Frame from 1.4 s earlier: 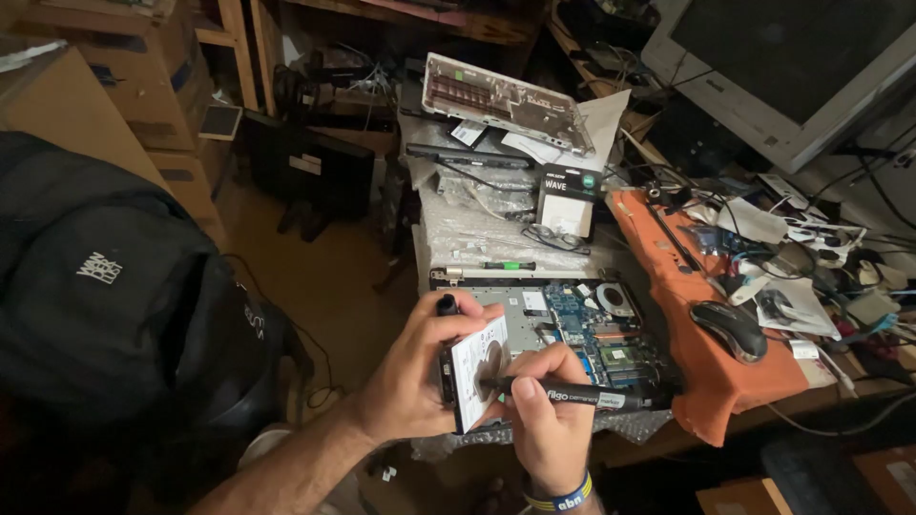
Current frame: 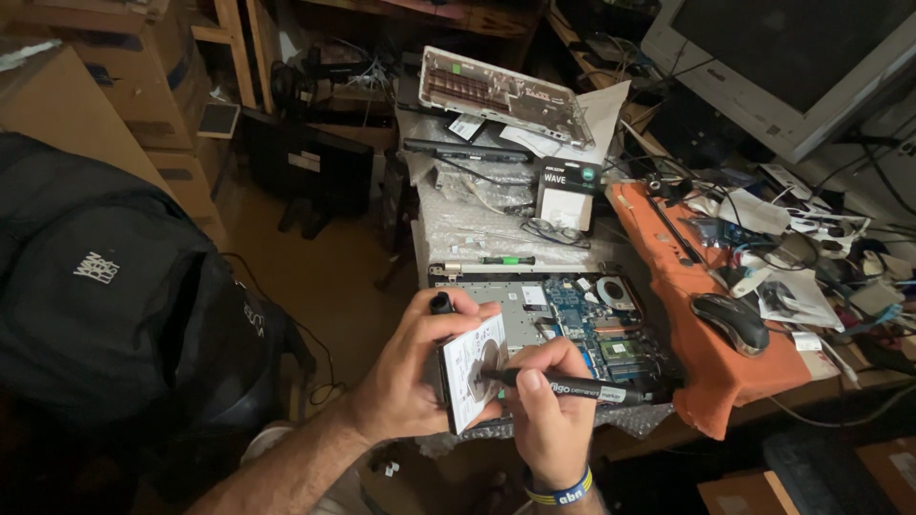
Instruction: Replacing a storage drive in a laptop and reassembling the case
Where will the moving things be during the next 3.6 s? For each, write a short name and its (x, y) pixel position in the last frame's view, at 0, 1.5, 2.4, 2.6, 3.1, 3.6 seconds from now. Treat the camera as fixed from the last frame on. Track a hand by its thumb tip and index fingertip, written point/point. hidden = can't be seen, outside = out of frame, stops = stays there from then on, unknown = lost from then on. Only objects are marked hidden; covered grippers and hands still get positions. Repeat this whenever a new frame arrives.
black marker pen: (567, 386) (566, 386) (567, 384) (568, 379) (569, 378) (587, 378)
right hand: (528, 371)/(527, 376) (528, 370)/(529, 379) (528, 365)/(531, 378) (533, 360)/(535, 375) (532, 357)/(534, 375) (565, 357)/(553, 364)

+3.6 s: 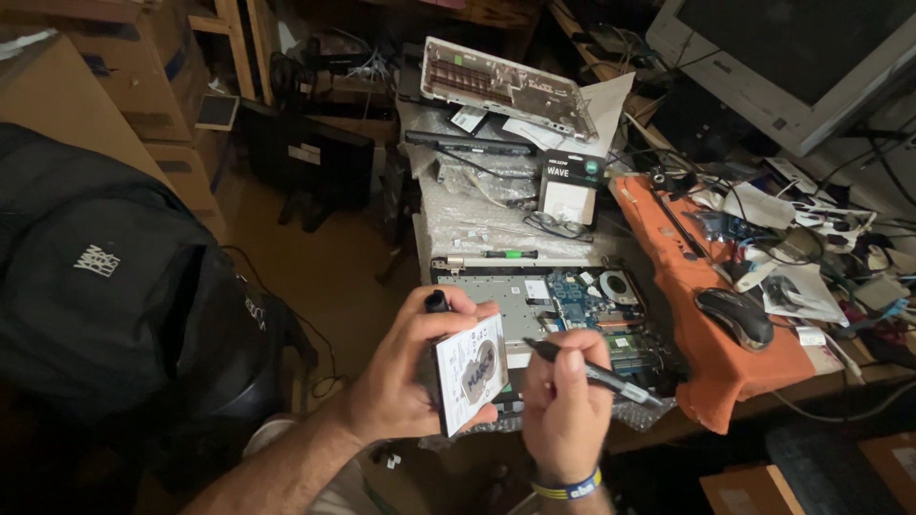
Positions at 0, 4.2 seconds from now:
black marker pen: (591, 373) (634, 276)
left hand: (488, 420)/(470, 326) (464, 370)/(523, 372)
right hand: (568, 353)/(556, 360) (618, 329)/(620, 262)

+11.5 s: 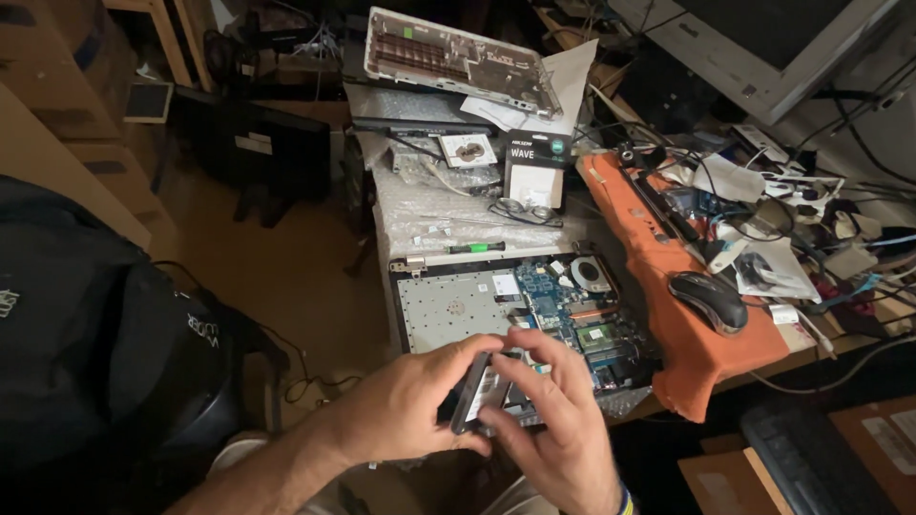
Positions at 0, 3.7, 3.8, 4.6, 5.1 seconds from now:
black SSD with white label: (482, 392) hidden (596, 450) (554, 451) (531, 440)
left hand: (488, 459)/(498, 343) (438, 208)/(399, 154) (431, 210)/(403, 155) (428, 232)/(427, 239) (497, 360)/(493, 371)

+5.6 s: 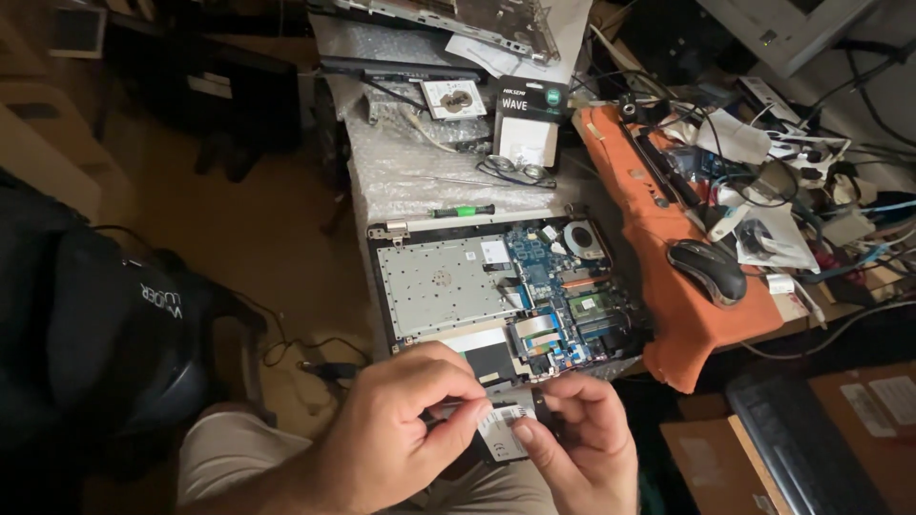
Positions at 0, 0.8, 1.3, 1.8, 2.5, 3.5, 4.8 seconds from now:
black SSD with white label: (505, 429) (495, 433) (475, 455) (439, 439) (415, 369) (455, 366) (423, 178)
small metal drive bracket: (501, 396) (495, 386) (471, 415) (426, 396) (382, 343) (420, 368) (392, 179)
left hand: (485, 397)/(479, 404) (477, 396)/(470, 396) (460, 433)/(444, 444) (410, 416)/(397, 430) (378, 363)/(378, 382) (422, 362)/(405, 395) (393, 180)/(387, 196)
right hand: (518, 429)/(550, 393) (508, 429)/(530, 385) (483, 455)/(488, 426) (446, 435)/(454, 386) (418, 427)/(451, 361) (474, 400)/(487, 353) (443, 209)/(442, 164)

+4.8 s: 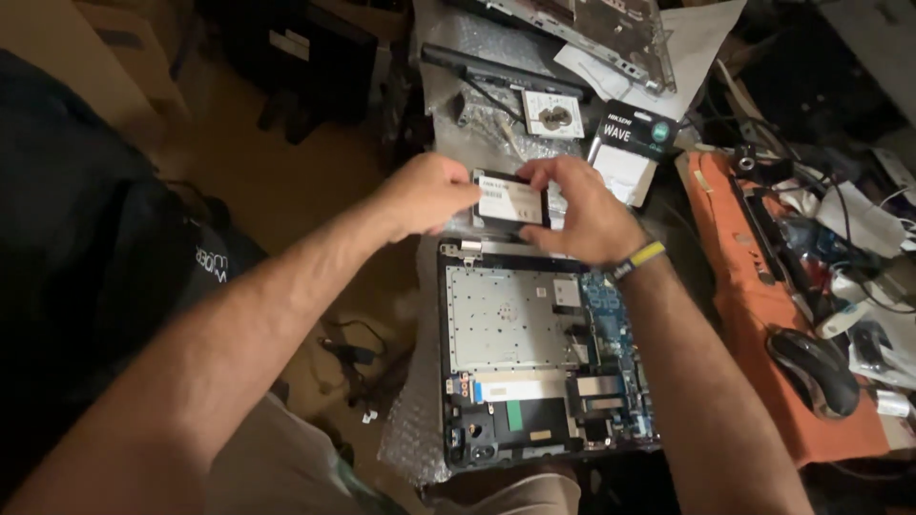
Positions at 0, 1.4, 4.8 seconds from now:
black SSD with white label: (511, 200) (491, 191) hidden
small metal drive bracket: (477, 195) (459, 186) hidden
left hand: (479, 196)/(467, 210) (468, 189)/(448, 203) unknown
right hand: (523, 236)/(535, 189) (553, 219)/(550, 203) outside

